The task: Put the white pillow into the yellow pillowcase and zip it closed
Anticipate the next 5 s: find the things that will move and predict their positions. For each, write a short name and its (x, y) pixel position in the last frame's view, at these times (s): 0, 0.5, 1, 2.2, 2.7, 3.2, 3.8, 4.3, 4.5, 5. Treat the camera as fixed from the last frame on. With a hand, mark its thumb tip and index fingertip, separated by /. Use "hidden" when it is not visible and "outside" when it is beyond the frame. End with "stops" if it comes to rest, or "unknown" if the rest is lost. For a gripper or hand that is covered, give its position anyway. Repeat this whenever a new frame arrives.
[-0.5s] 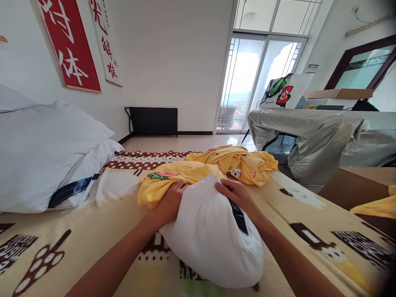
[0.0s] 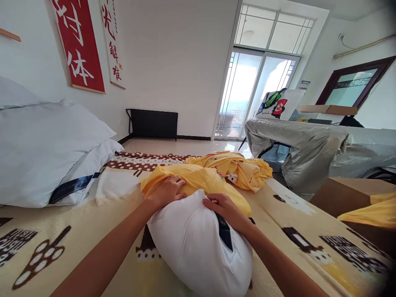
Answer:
white pillow with navy band: (199, 241) (196, 251) (192, 249) (208, 237) (212, 234) (217, 229) (232, 236) (265, 235) (273, 229) (280, 241)
yellow pillowcase with carrot print: (192, 183) (193, 187) (189, 184) (187, 183) (185, 183) (187, 181) (193, 178) (209, 169) (218, 168) (235, 170)
left hand: (186, 194)/(187, 184) (183, 197)/(185, 188) (184, 189)/(184, 189) (191, 190)/(193, 190) (189, 186)/(190, 184) (191, 189)/(192, 188) (183, 188)/(184, 186) (212, 185)/(218, 185) (227, 197)/(231, 197) (226, 182)/(228, 185)
right hand: (202, 200)/(211, 211) (193, 214)/(203, 220) (192, 205)/(196, 212) (254, 197)/(258, 198) (195, 222)/(196, 195) (214, 205)/(210, 200) (238, 215)/(230, 203) (219, 209)/(220, 193) (237, 197)/(237, 195) (242, 231)/(252, 210)

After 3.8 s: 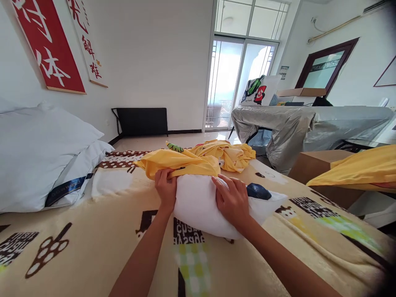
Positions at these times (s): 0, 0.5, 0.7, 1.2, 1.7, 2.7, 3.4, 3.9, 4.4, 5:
white pillow with navy band: (213, 205) (240, 199) (247, 195) (250, 201) (260, 198) (239, 205) (210, 210) (187, 225) outside (131, 272)
yellow pillowcase with carrot print: (179, 163) (191, 153) (199, 151) (215, 152) (216, 155) (195, 176) (157, 180) (148, 191) (125, 202) (147, 185)
left hand: (171, 174)/(173, 172) (195, 167)/(201, 166) (208, 175)/(213, 174) (208, 163)/(210, 166) (227, 183)/(228, 188) (186, 186)/(179, 168) (130, 167)/(125, 164) (98, 199)/(93, 200) outside/(74, 271) (139, 135)/(136, 151)
right hand: (218, 188)/(212, 179) (203, 186)/(204, 173) (219, 174)/(220, 174) (222, 200)/(229, 182) (227, 181)/(223, 174) (221, 208)/(218, 186) (189, 237)/(179, 216) (205, 205)/(205, 183) outside outside

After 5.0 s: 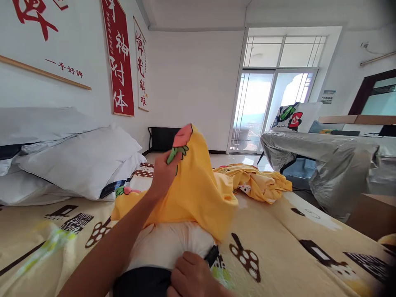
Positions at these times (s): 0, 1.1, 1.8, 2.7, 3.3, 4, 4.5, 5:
white pillow with navy band: (167, 256) (193, 239) (186, 232) (178, 217) (182, 200) (181, 182) (196, 188) (192, 194)
yellow pillowcase with carrot print: (186, 190) (200, 192) (199, 188) (190, 181) (188, 172) (174, 164) (173, 171) (170, 177)
left hand: (185, 154)/(181, 164) (194, 216)/(195, 209) (182, 198)/(182, 200) (165, 199)/(167, 200) (168, 189)/(170, 187) (168, 162)/(171, 161) (187, 181)/(190, 179) (179, 188)/(182, 189)
right hand: (168, 274)/(179, 294) (177, 255)/(183, 259) (179, 248)/(183, 235) (170, 204)/(170, 205) (169, 208)/(176, 188) (168, 196)/(164, 182) unknown

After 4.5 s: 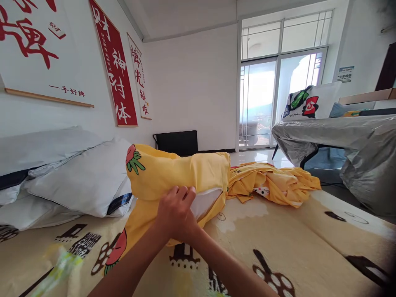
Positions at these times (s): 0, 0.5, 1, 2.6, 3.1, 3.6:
white pillow with navy band: (201, 204) (199, 209) (189, 233) outside (199, 279) (192, 257)
yellow pillowcase with carrot print: (173, 186) (172, 191) (170, 205) (199, 239) (201, 224) (201, 202)
left hand: (190, 196)/(193, 192) (180, 206)/(185, 205) (164, 233)/(168, 231) unknown

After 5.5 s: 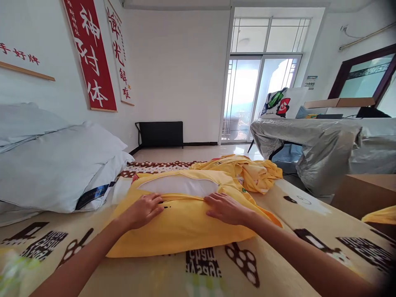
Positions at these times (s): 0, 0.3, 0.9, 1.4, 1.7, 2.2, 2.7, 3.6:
white pillow with navy band: (179, 186) (180, 182) (170, 184) (156, 186) (172, 212) (176, 211) (180, 229) (180, 282)
yellow pillowcase with carrot print: (186, 214) (180, 214) (150, 190) (145, 145) (173, 195) (175, 189) (175, 194) (170, 224)
left hand: (161, 206)/(162, 203) (152, 192)/(148, 195) (96, 125)/(86, 150) unknown
right hand: (206, 210)/(205, 203) (210, 188)/(216, 191) (212, 147)/(222, 157) (227, 169)/(229, 153) (219, 215)/(217, 203) (240, 218)/(231, 207) (227, 218)/(224, 218) (275, 213)/(264, 205)

